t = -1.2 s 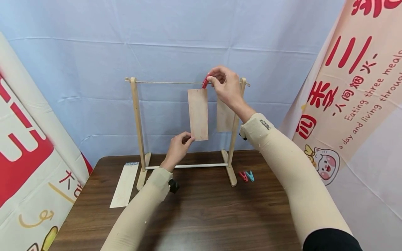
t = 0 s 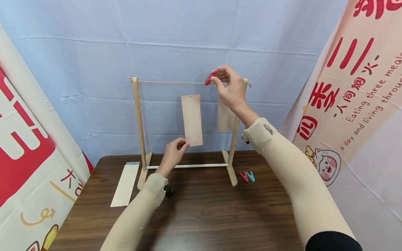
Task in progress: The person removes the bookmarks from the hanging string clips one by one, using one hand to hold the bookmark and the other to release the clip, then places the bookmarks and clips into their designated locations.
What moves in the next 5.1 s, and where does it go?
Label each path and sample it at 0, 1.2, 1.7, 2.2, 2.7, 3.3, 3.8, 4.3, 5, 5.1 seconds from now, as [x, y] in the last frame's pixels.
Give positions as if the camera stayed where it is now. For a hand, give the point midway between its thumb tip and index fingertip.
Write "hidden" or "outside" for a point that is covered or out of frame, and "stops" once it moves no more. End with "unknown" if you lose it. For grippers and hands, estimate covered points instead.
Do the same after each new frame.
pale wooden bookmark: [192, 121] [186, 128] [183, 133] [180, 135] [179, 139] [176, 144] [172, 149] [169, 152] [165, 156] [164, 157]
red clothespin: [210, 79] [212, 86] [212, 91] [215, 98] [218, 108] [221, 120] [225, 131] [230, 140] [238, 150] [239, 151]
left hand: [194, 144] [188, 151] [186, 155] [183, 158] [181, 161] [178, 166] [176, 170] [172, 173] [165, 178] [165, 178]
right hand: [217, 75] [219, 84] [220, 90] [221, 97] [223, 105] [227, 119] [230, 130] [234, 139] [242, 150] [243, 152]

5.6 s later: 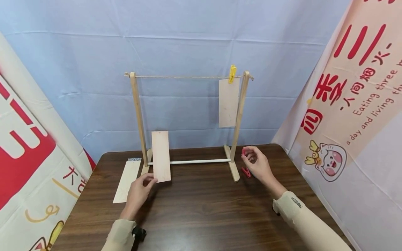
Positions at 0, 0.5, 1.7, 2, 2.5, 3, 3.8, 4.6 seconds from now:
pale wooden bookmark: [161, 157] [155, 160] [140, 169] [135, 171] [127, 173] [124, 175] [125, 177] [126, 182]
red clothespin: [244, 152] [247, 158] [252, 169] [252, 170] [252, 173] [252, 175] stops
left hand: [161, 178] [156, 182] [140, 192] [133, 194] [125, 196] [121, 195] [121, 195] [118, 195]
right hand: [247, 153] [250, 158] [256, 168] [256, 169] [257, 172] [256, 175] stops

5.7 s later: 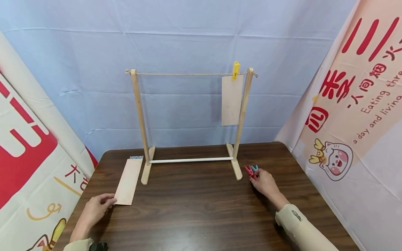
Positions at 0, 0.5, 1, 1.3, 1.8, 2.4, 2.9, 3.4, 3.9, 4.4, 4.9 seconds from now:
pale wooden bookmark: [128, 182] [127, 183] [128, 186] [129, 186] [129, 187] [126, 189] [125, 191] [125, 197] stops
left hand: [120, 196] [120, 197] [120, 198] [120, 198] [120, 199] [120, 200] [120, 198] [125, 192] [131, 186] [137, 180] [143, 176]
right hand: [257, 177] [258, 177] [258, 176] [258, 176] [259, 172] [258, 163] [257, 158] [257, 151] [257, 143] [256, 138] [256, 131]

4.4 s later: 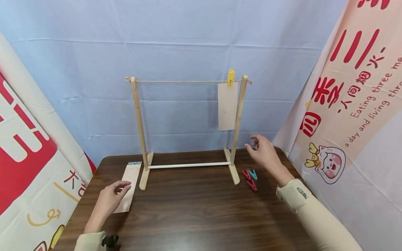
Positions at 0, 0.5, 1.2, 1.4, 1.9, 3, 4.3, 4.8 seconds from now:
left hand: [135, 184] [141, 180] [151, 175] [153, 173] [158, 169] [175, 159] [193, 152] [199, 147]
right hand: [252, 141] [252, 135] [251, 128] [251, 125] [249, 119] [248, 112] [245, 104] [244, 102]

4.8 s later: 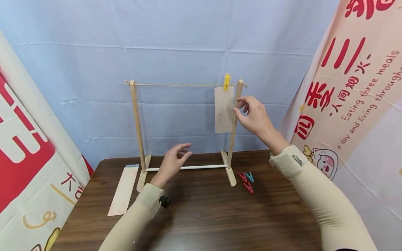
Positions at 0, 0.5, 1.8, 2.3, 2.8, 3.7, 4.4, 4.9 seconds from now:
left hand: [196, 149] [200, 146] [211, 137] [215, 135] [217, 134] [221, 134] stops
right hand: [239, 105] [238, 103] [238, 96] [239, 92] [239, 89] [235, 81] [232, 77] [231, 77]

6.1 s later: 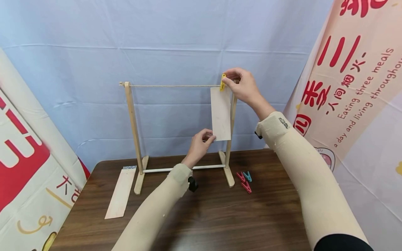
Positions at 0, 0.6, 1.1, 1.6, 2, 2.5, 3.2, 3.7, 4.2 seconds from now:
pale wooden bookmark: [221, 114] [219, 113] [217, 114] [214, 116] [211, 118] [209, 122] [204, 123] [201, 124] [199, 127]
yellow clothespin: [223, 82] [223, 82] [223, 82] [222, 82] [223, 81] [223, 82] [222, 85] [222, 89] [222, 94]
left hand: [220, 136] [218, 135] [216, 136] [213, 138] [211, 140] [208, 143] [204, 145] [201, 146] [199, 148]
right hand: [227, 77] [228, 77] [229, 77] [230, 77] [231, 77] [230, 80] [228, 84] [229, 89] [229, 93]

